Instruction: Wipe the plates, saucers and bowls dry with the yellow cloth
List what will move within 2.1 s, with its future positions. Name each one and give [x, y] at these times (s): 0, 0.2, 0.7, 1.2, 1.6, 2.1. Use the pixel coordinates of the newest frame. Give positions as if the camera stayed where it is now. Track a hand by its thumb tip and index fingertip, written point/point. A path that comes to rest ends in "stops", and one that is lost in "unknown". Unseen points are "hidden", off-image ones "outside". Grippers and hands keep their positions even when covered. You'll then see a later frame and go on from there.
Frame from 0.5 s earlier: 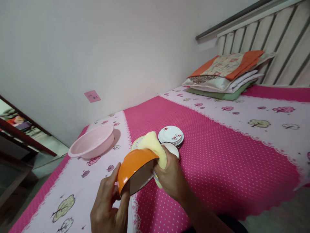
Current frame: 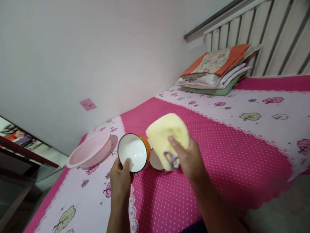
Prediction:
orange bowl with white inside: [134, 153] [152, 151] [160, 153] stops
yellow cloth: [168, 138] [190, 131] [185, 137] [179, 152] [179, 158] [180, 151]
left hand: [132, 156]/[130, 157] [141, 151]/[138, 152] [148, 153]/[148, 155] [149, 153]/[151, 155] [149, 153]/[152, 153] [138, 174]/[141, 179]
right hand: [168, 137]/[167, 132] [192, 127]/[192, 121] [184, 133]/[184, 130] [174, 143]/[173, 147] [171, 147]/[172, 151] [179, 144]/[178, 145]

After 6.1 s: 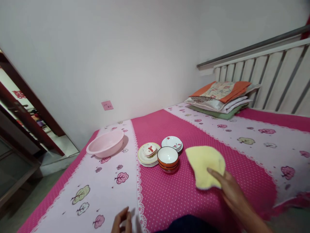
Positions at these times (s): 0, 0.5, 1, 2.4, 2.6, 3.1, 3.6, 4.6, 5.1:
orange bowl with white inside: [168, 156] [168, 156] [168, 156] [168, 156] [168, 156] [168, 156] [170, 157] [104, 178] hidden
yellow cloth: [206, 166] [171, 139] [173, 142] stops
stack of orange bowls: [170, 168] [170, 168] [170, 168] [170, 168] [170, 168] [170, 168] [173, 170] [111, 184] hidden
right hand: [206, 168]/[205, 162] [175, 139]/[177, 137] [189, 155]/[187, 156] [165, 182]/[157, 166] [163, 186]/[157, 175] [177, 188]/[174, 188] [178, 191]/[174, 190] stops

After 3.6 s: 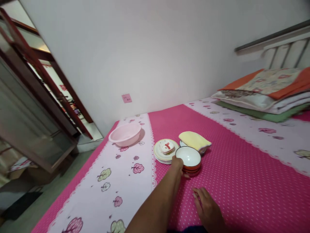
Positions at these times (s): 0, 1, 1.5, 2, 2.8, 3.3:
orange bowl with white inside: [188, 157] [122, 165] hidden hidden [112, 160] [112, 160]
stack of orange bowls: [192, 172] [128, 171] hidden hidden [115, 169] [115, 169]
left hand: [184, 158]/[180, 156] [121, 165]/[122, 166] unknown
right hand: [195, 195]/[191, 192] [196, 197]/[193, 192] [196, 196]/[193, 192] [196, 196]/[192, 192] [189, 178]/[187, 176] [176, 152]/[175, 155]

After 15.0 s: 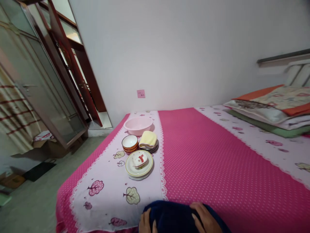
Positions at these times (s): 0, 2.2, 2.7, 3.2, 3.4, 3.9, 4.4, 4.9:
yellow cloth: [148, 139] [148, 139] [148, 139] [148, 139] [148, 139] [150, 138] [149, 138] [150, 146]

